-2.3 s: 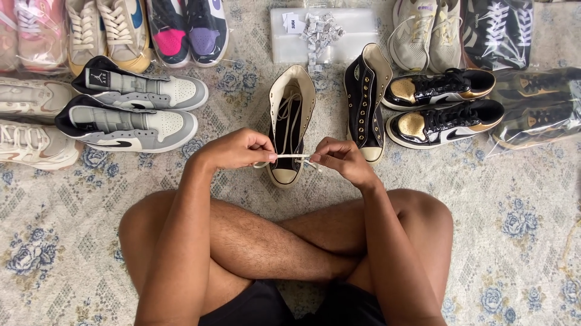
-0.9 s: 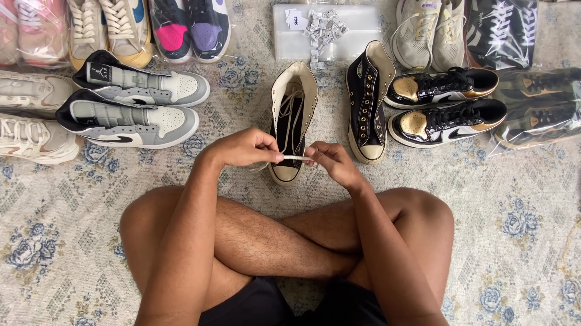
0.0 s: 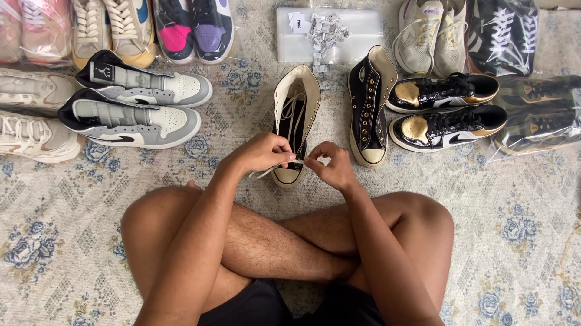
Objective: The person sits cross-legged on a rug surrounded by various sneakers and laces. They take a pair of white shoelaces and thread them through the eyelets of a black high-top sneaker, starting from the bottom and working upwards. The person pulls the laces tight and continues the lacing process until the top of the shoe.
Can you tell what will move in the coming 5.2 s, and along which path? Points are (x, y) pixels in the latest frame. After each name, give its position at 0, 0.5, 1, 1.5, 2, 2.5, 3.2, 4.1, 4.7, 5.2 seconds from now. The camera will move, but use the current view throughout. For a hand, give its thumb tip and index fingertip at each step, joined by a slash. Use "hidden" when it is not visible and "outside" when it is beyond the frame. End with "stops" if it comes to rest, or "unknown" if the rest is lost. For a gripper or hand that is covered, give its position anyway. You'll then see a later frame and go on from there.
white shoelace: (292, 161) (290, 148) (294, 144) (297, 138) (295, 149) (300, 155) (292, 149) stops
left hand: (288, 160)/(289, 162) (282, 157)/(278, 155) (286, 153)/(280, 157) (297, 133)/(297, 139) (284, 144)/(283, 142) (295, 154)/(288, 161) (286, 134)/(282, 132) (263, 168)/(255, 167) (266, 167)/(258, 167) (262, 171)/(255, 171)
right hand: (306, 159)/(311, 162) (292, 165)/(294, 156) (300, 167)/(302, 171) (298, 143)/(297, 141) (313, 147)/(313, 145) (307, 175)/(310, 170) (309, 169)/(312, 168) (304, 192)/(306, 183) (305, 181)/(305, 182) (305, 179)/(308, 181)

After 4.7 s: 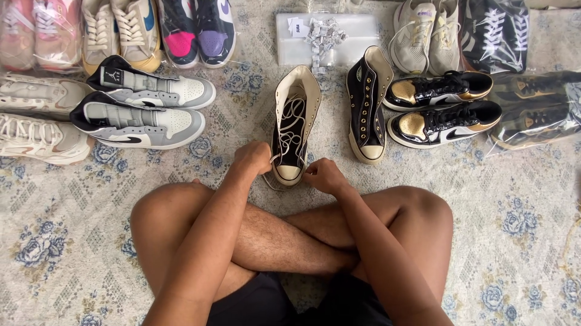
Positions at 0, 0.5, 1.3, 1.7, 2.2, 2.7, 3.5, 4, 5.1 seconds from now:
black high-top sneaker: (295, 125) (295, 125) (295, 125) (295, 125) (295, 125) (295, 125) (295, 125) (295, 125) (307, 133)
left hand: (268, 166)/(261, 166) (265, 170)/(258, 170) (270, 150)/(264, 139) (270, 143)/(273, 142) (265, 152)/(267, 150) (279, 145)/(279, 149) (282, 136)/(281, 149) (289, 142)/(291, 145) (293, 153)/(281, 160)
right hand: (305, 178)/(306, 179) (306, 175)/(309, 178) (313, 157)/(317, 154) (321, 151)/(315, 148) (326, 158)/(318, 144) (313, 165)/(311, 151) (309, 154)/(310, 148) (305, 152)/(307, 147) (316, 155)/(315, 163)

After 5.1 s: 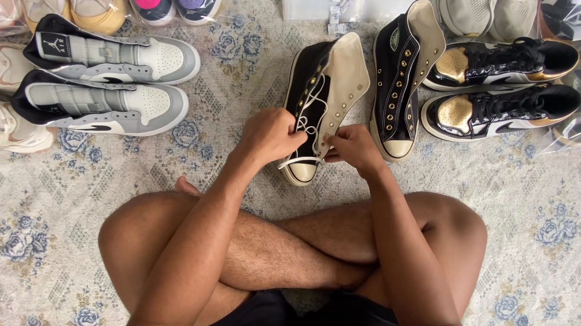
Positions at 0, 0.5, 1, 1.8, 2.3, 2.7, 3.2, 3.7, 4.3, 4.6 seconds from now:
black high-top sneaker: (320, 107) (324, 111) (323, 110) (297, 110) (296, 110) (297, 110) (296, 110) (294, 111) stops
white shoelace: (304, 138) (311, 144) (310, 143) (306, 140) (304, 149) (301, 152) (300, 151) (290, 136) stops
left hand: (299, 137)/(284, 146) (310, 140)/(294, 150) (307, 142)/(294, 153) (306, 134)/(303, 119) (297, 140)/(298, 135) (289, 153)/(296, 148) (295, 152)/(295, 153) (277, 145)/(261, 151) (269, 149)/(258, 150) (267, 149)/(257, 149)
right hand: (329, 137)/(328, 146) (341, 115)/(334, 123) (339, 115)/(335, 123) (317, 126)/(318, 128) (321, 122)/(319, 128) (320, 121)/(319, 129) (320, 122)/(318, 131) (312, 127)/(309, 119) (284, 140)/(284, 141) (296, 132)/(296, 129)

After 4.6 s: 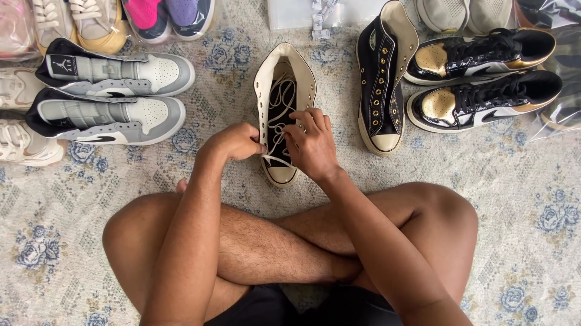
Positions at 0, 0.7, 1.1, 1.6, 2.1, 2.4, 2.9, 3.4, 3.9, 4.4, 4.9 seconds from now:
white shoelace: (279, 138) (290, 148) (286, 143) (284, 145) (287, 141) (284, 141) (287, 139) (286, 136) (284, 137) (287, 135) (290, 131)
left hand: (261, 151)/(253, 151) (288, 153)/(290, 153) (281, 129)/(276, 132) (273, 159)/(276, 160) (278, 147)/(278, 152) (276, 139)/(277, 130) (276, 144)/(268, 153) (279, 136)/(273, 149) (273, 145)/(274, 150) (274, 140)/(274, 151) (283, 136)/(275, 149)
right hand: (287, 133)/(286, 130) (296, 155)/(303, 156) (301, 155)/(308, 158) (295, 159)/(305, 158) (307, 158)/(299, 155) (307, 160)/(297, 154) (291, 149)/(292, 149) (290, 142)/(289, 143) (291, 148)/(295, 147) (293, 145)/(293, 145) (291, 142)/(288, 138)

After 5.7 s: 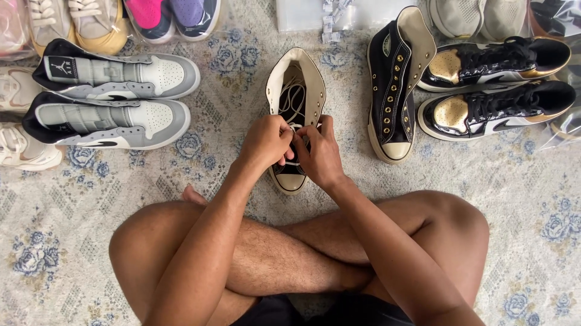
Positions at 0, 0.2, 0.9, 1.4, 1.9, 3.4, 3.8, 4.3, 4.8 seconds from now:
white shoelace: (294, 129) (296, 125) (295, 112) (300, 109) (296, 118) (301, 125) (299, 122) (296, 133) (290, 118)
left hand: (290, 136)/(288, 138) (290, 129)/(292, 128) (294, 114)/(297, 110) (298, 107)/(304, 102) (292, 112)/(289, 100) (300, 156)/(301, 155) (309, 145)/(304, 153) (303, 174)/(293, 183) (314, 180)/(316, 149)
right hand: (298, 139)/(300, 139) (300, 128)/(303, 130) (303, 118)/(305, 119) (301, 115)/(300, 112) (299, 116)/(301, 112) (303, 89)/(298, 93) (284, 75)/(283, 80) (289, 71)/(285, 81) (283, 51)/(281, 61)

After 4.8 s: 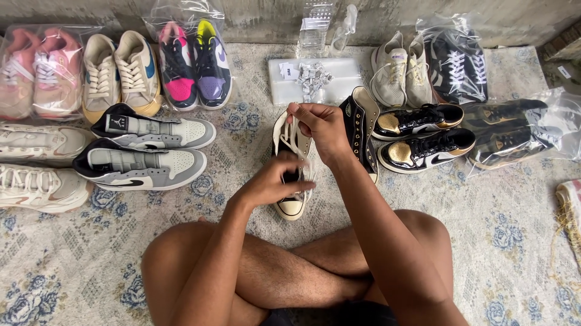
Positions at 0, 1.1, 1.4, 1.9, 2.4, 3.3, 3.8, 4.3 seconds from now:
white shoelace: (294, 145) (300, 150) (308, 170) (311, 184) (296, 175) (290, 173) (298, 173) (297, 173)
left hand: (311, 187)/(308, 171) (302, 171)/(307, 173) (314, 219)/(317, 221) (312, 247)/(314, 251) (288, 167)/(289, 167) (255, 132)/(260, 132) (277, 140)/(277, 135) (276, 140)/(277, 139)
right hand: (292, 106)/(291, 112) (296, 112)/(292, 122) (299, 120)/(296, 126) (306, 129)/(303, 133) (309, 112)/(302, 118) (314, 191)/(311, 198) (312, 193)/(310, 183) (312, 193)/(310, 189)

